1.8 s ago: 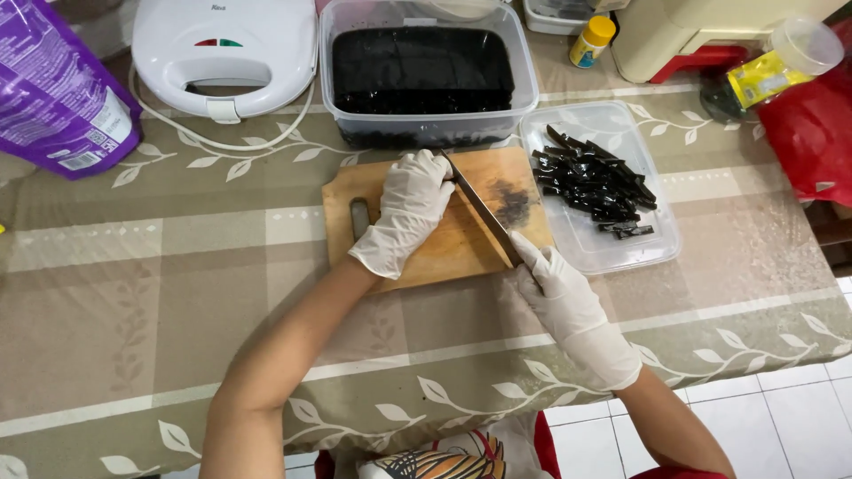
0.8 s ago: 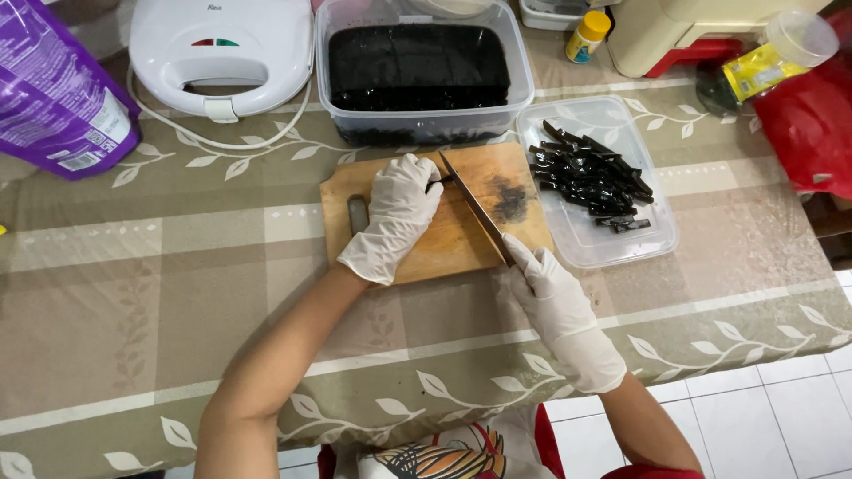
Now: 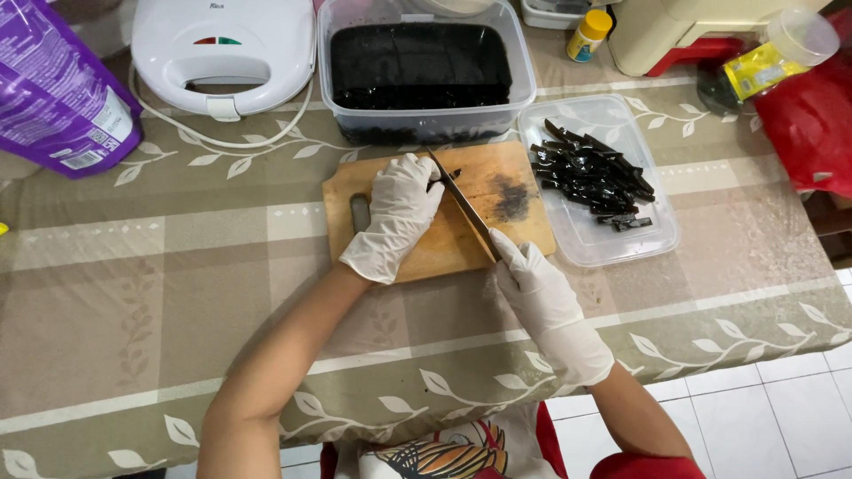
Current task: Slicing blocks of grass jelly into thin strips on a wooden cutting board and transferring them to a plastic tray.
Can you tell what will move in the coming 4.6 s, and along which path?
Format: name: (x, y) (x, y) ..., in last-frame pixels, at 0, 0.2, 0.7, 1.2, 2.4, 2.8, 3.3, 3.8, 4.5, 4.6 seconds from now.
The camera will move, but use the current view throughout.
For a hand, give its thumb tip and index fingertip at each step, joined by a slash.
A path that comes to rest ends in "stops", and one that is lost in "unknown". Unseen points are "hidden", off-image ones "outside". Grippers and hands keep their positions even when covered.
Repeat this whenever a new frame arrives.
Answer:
steel kitchen knife: (486, 236) (485, 237) (492, 240) (481, 241) (478, 242) (470, 237) (482, 247) stops
left hand: (439, 185)/(432, 178) (435, 188)/(425, 182) (431, 192)/(421, 185) (430, 191)/(423, 183) (426, 195)/(417, 186) (424, 194)/(417, 185) (419, 200)/(409, 191) stops
right hand: (503, 271)/(493, 233) (504, 273)/(494, 234) (511, 278)/(501, 236) (499, 280)/(490, 242) (498, 284)/(488, 246) (492, 276)/(481, 239) (502, 288)/(492, 249) (493, 287)/(481, 247) (496, 292)/(486, 252) (498, 290)/(489, 251)

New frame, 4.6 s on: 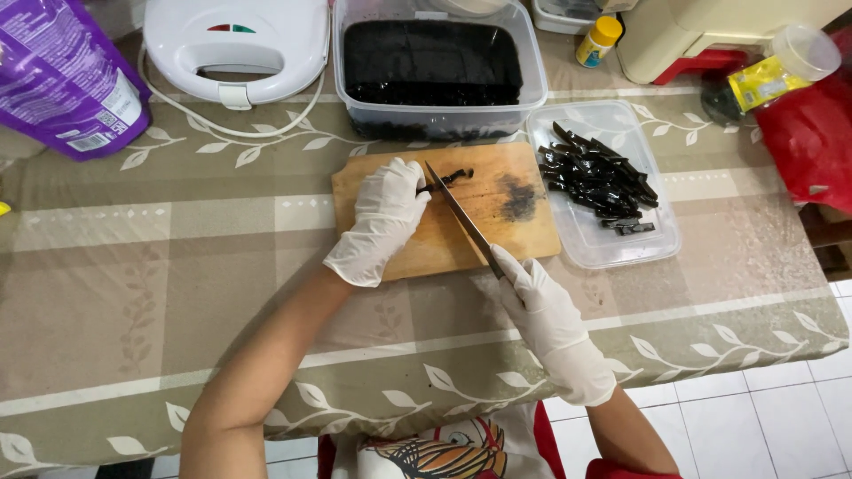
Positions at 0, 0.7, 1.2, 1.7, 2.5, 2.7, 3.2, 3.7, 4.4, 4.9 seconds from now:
steel kitchen knife: (485, 249) (477, 250) (477, 252) (479, 238) (424, 217) stops
left hand: (426, 196)/(416, 189) (424, 195)/(415, 188) (424, 196)/(415, 190) (414, 161)/(403, 153) (428, 195)/(425, 185) (427, 194)/(426, 186) (427, 172)/(427, 164) (422, 82)/(431, 80) (433, 188)/(434, 171) (435, 190)/(437, 175)
right hand: (504, 289)/(496, 250) (495, 285)/(485, 247) (493, 290)/(485, 252) (498, 267)/(485, 237) (455, 229)/(430, 215) (455, 230)/(428, 216) (473, 183)/(463, 166) (478, 172)/(468, 169) (501, 104)/(485, 96) (487, 89)/(469, 87)

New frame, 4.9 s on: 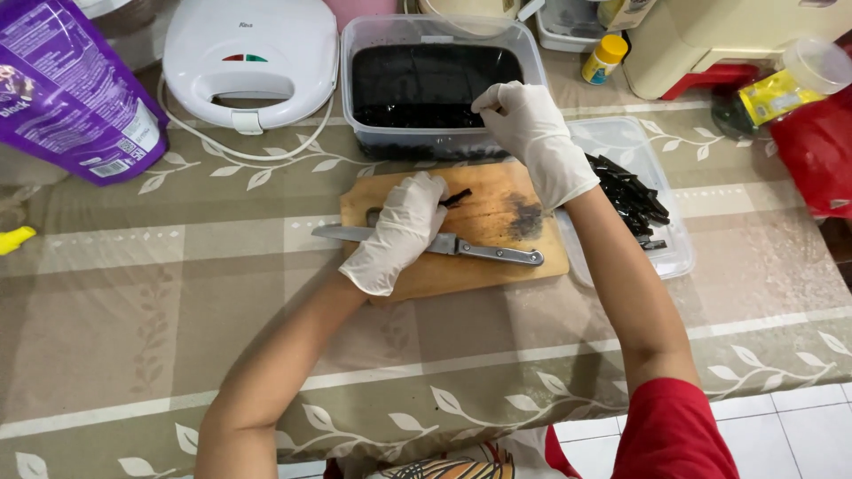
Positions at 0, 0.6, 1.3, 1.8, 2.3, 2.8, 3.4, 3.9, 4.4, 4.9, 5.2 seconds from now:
left hand: (442, 210)/(444, 196) (445, 203)/(435, 199) (434, 114)/(414, 101) (446, 203)/(438, 190) (445, 206)/(434, 203) (448, 206)/(440, 198) (438, 112)/(424, 107) (450, 189)/(445, 177) (453, 206)/(443, 204) (452, 180)/(441, 174) (446, 116)/(436, 116)
right hand: (492, 112)/(474, 110) (473, 203)/(463, 190) (477, 192)/(485, 193) (499, 118)/(499, 113) (472, 152)/(471, 133) (466, 206)/(463, 192) (468, 202)/(473, 194) (459, 202)/(471, 189) (489, 145)/(496, 130) (527, 128)/(517, 107) (622, 177)/(610, 164)

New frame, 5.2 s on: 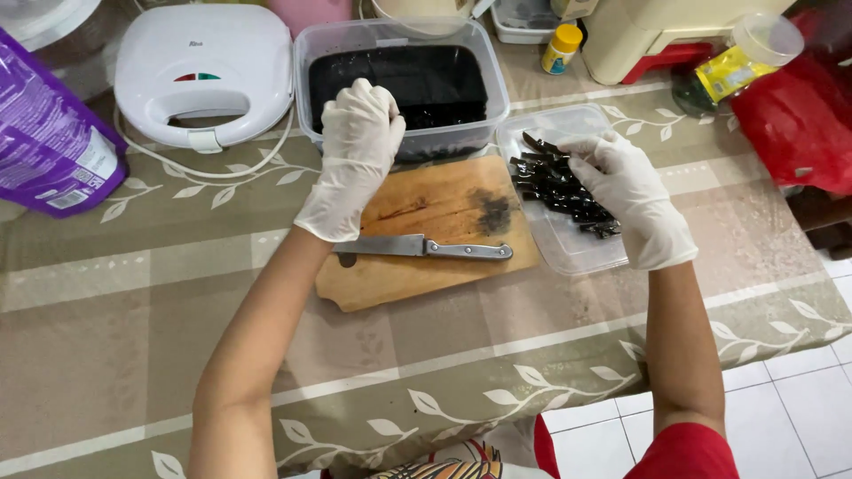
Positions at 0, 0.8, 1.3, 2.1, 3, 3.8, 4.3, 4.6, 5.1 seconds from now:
steel kitchen knife: (398, 245) (398, 245) (398, 245) (398, 245) (398, 245) (398, 245) (391, 247) (399, 243) (462, 245)
black grass jelly strip: hidden hidden hidden (594, 185) (418, 205) (409, 211) stops
left hand: (398, 118)/(388, 119) (544, 200)/(540, 189) (567, 212)/(562, 198) (577, 200)/(573, 184) (414, 218)/(404, 201) (389, 224)/(385, 211) (367, 191)/(355, 185) (374, 188)/(363, 179) (391, 156)/(374, 161)
right hand: (573, 164)/(560, 152) (587, 221)/(592, 198) (582, 222)/(591, 203) (605, 194)/(607, 176) (429, 208)/(420, 189) (438, 208)/(427, 194) (424, 266)/(409, 232) (429, 261)/(417, 239) (473, 265)/(476, 251)

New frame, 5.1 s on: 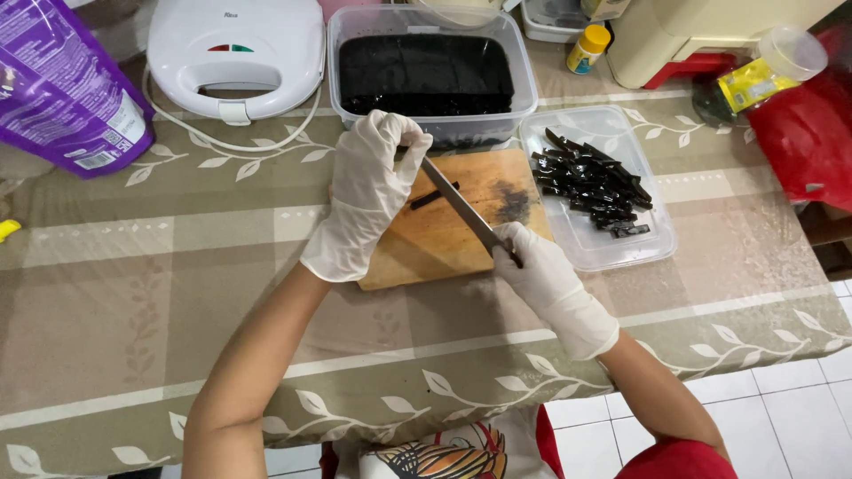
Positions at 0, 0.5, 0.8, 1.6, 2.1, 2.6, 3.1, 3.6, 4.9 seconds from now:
steel kitchen knife: (485, 233) (508, 258) (510, 259) (511, 255) (508, 250) (515, 258) (509, 261) (500, 252) (493, 256)
black grass jelly strip: (433, 196) (442, 191) (449, 186) (442, 189) (443, 189) (439, 191) stops
left hand: (428, 138)/(413, 142) (451, 197)/(439, 181) (457, 190)/(448, 179) (451, 193)/(441, 183) (449, 193)/(441, 185) (444, 197)/(435, 189) (444, 197)/(435, 187) (444, 197)/(435, 189) (436, 200)/(428, 192)
right hand: (493, 254)/(497, 241) (511, 272)/(504, 229) (511, 272)/(501, 229) (517, 270)/(500, 231) (512, 261)/(495, 227) (522, 272)/(504, 235) (513, 273)/(498, 235) (504, 262)/(485, 226) (497, 266)/(477, 228)

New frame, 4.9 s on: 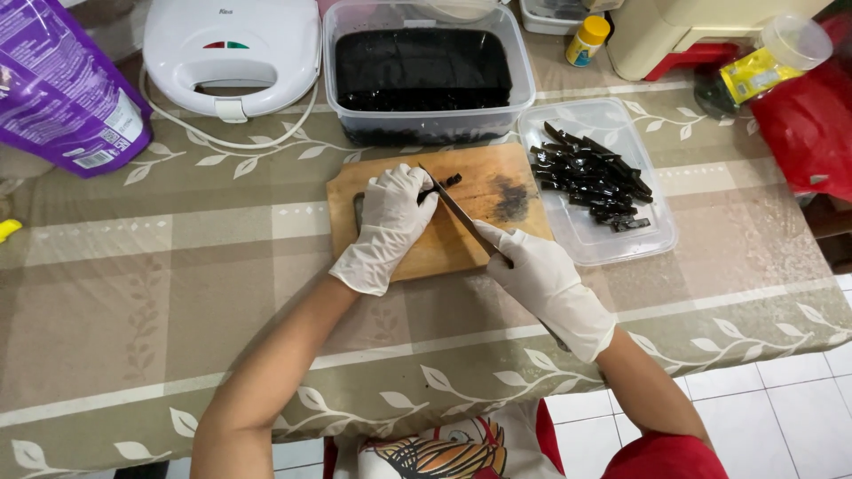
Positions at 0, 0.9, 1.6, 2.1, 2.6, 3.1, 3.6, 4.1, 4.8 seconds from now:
steel kitchen knife: (491, 251) (496, 264) (493, 265) (492, 268) (480, 259) (495, 268) (485, 272) (476, 264) (485, 259)
left hand: (434, 196)/(426, 188) (428, 200)/(420, 191) (426, 200)/(419, 192) (420, 203)/(413, 193) (422, 203)/(413, 194) (417, 206)/(406, 198) (415, 207)/(406, 199) (415, 206)/(406, 199) (397, 175)/(386, 166)
right hand: (496, 261)/(475, 224) (501, 273)/(481, 238) (501, 276)/(481, 237) (497, 279)/(478, 243) (488, 269)/(468, 234) (503, 279)/(485, 244) (492, 282)/(471, 247) (482, 275)/(461, 237) (494, 270)/(474, 233)

